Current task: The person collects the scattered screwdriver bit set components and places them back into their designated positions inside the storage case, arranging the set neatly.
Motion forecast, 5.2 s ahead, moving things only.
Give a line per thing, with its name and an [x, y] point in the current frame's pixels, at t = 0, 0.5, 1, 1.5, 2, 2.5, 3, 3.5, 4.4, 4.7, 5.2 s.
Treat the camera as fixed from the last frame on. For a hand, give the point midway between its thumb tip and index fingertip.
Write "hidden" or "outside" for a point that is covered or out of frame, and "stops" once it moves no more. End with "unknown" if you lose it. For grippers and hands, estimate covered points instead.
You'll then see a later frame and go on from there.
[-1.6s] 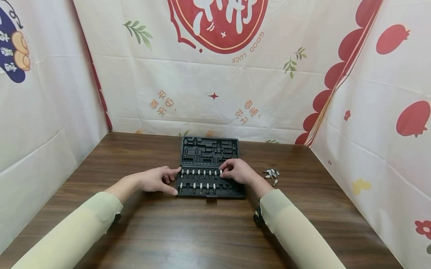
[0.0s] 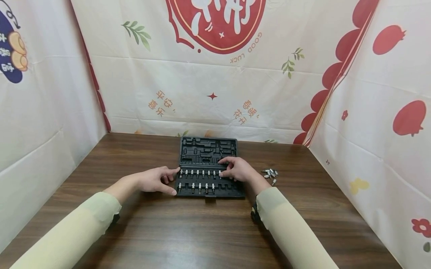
right hand: [225, 169] [226, 169] [226, 169] [225, 169] [226, 169] [226, 169] [236, 164] [258, 166] [282, 179] [282, 182] [280, 183]

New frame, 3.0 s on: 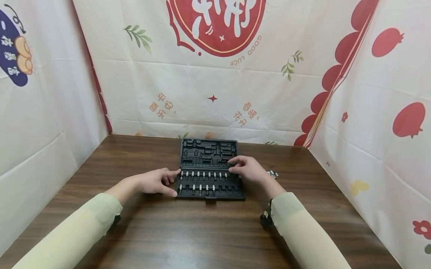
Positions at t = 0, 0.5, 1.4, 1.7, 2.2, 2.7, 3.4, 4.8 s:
silver socket bit: hidden hidden [274, 183] [274, 183] [274, 182] [273, 182] [268, 175] [236, 171]
right hand: [236, 166] [259, 168] [283, 181] [282, 183] [280, 185] [280, 184] [274, 176] [242, 169]

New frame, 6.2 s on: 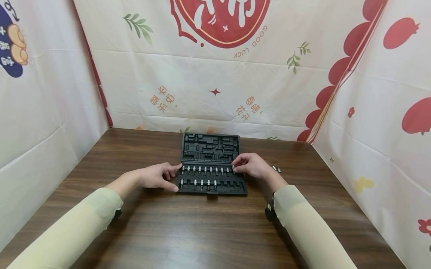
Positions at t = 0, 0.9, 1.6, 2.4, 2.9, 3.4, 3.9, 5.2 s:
right hand: [240, 168] [240, 168] [240, 170] [239, 169] [239, 169] [239, 168] [239, 169] [273, 170]

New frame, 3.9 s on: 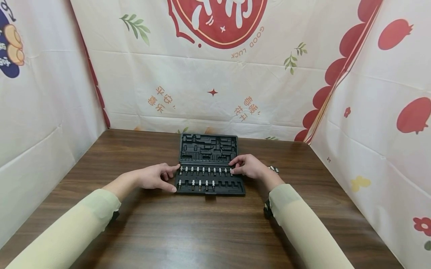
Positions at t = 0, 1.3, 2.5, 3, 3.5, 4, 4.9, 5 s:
silver socket bit: hidden hidden [276, 170] [277, 171] [281, 175] [281, 174] [258, 168] [255, 169]
right hand: [237, 169] [271, 170] [283, 169] [285, 173] [289, 176] [288, 175] [264, 167] [261, 168]

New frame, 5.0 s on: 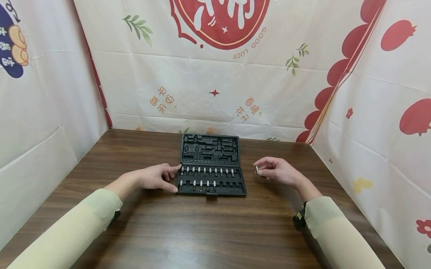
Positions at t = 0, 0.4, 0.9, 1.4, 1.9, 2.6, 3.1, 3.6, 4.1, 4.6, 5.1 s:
silver socket bit: [257, 170] [249, 170] [242, 168] [239, 168] [239, 170] stops
right hand: [263, 169] [255, 170] [248, 168] [246, 167] [246, 170] [245, 169] [244, 169] [244, 169] [245, 169] [247, 168] [255, 168]

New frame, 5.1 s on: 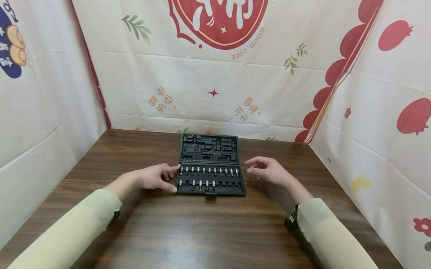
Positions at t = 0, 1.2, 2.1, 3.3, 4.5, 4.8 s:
silver socket bit: hidden [272, 169] [273, 168] [277, 164] [214, 172] [204, 175]
right hand: [254, 168] [284, 170] [280, 168] [282, 164] [221, 172] [209, 175]

